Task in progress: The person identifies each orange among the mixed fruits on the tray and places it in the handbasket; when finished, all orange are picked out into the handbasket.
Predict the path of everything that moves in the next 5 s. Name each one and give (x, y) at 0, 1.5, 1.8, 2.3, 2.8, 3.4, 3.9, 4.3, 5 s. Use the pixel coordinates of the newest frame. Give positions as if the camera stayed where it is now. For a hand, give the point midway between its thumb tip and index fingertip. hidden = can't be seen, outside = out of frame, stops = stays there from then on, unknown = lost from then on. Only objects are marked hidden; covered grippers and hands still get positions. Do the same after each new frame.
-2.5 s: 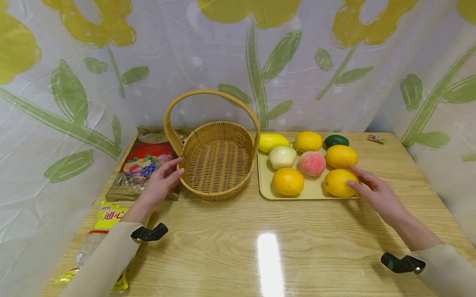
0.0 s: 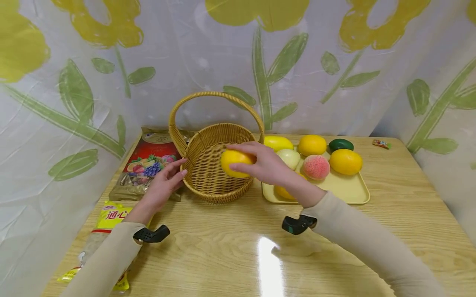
orange: (237, 163) (225, 146) (225, 151) stops
orange: (286, 191) (286, 191) (286, 191) (286, 191) (286, 191) (286, 191) (291, 184) (297, 187) (298, 188)
right hand: (224, 156) (216, 136) (208, 133) (213, 157) (280, 187) (296, 182) (285, 177) (288, 182) (286, 182)

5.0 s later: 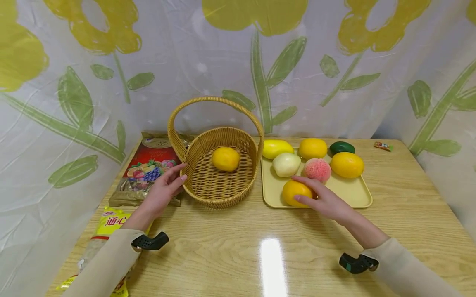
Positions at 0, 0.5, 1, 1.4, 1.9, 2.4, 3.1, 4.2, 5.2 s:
orange: (297, 193) (296, 193) (289, 192) (271, 186) (229, 162) (219, 180) (208, 160) (207, 162) (209, 157)
right hand: (287, 186) (283, 187) (276, 186) (258, 178) (217, 153) (203, 172) (196, 151) (196, 154) (235, 189)

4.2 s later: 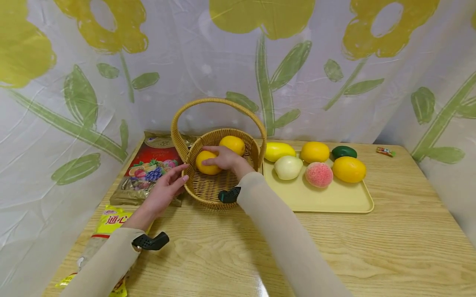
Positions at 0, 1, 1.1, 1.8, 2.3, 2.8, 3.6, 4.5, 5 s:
orange: (349, 169) (349, 169) (349, 169) (349, 169) (349, 168) (350, 171) (355, 179) stops
right hand: (198, 155) (237, 190) (251, 192) (362, 154) (347, 158) (342, 164) (346, 171) (341, 173) (338, 172)

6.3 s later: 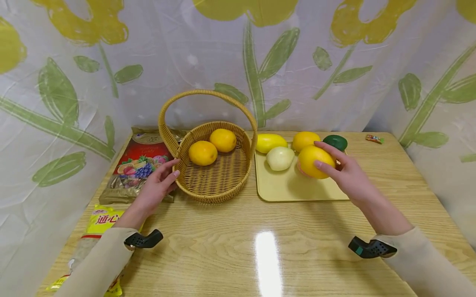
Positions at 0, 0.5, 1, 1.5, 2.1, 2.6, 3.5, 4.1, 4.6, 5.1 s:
orange: (316, 162) (290, 172) (260, 173) (229, 166) (214, 155) (204, 174) (205, 179) (198, 178) stops
right hand: (307, 152) (281, 165) (248, 166) (215, 161) (199, 152) (189, 171) (193, 176) (193, 169) (252, 154) (311, 134)

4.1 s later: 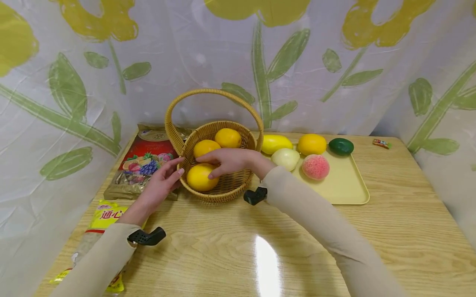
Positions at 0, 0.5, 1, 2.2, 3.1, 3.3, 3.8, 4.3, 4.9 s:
orange: (312, 144) (312, 144) (312, 144) (311, 145) (318, 137) (321, 135) (321, 138) (318, 146) (307, 154)
right hand: (198, 168) (258, 155) (318, 136) (303, 141) (307, 133) (310, 129) (308, 131) (305, 138) (295, 147)

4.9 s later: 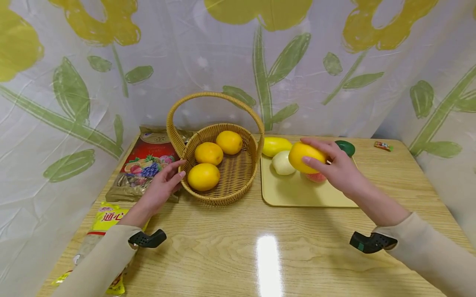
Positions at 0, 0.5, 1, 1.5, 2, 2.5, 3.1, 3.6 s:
orange: (307, 157) (292, 166) (267, 172) (237, 167) (226, 153) (230, 164) (233, 171) (235, 174)
right hand: (295, 149) (281, 159) (254, 166) (224, 159) (212, 146) (213, 160) (217, 169) (219, 170)

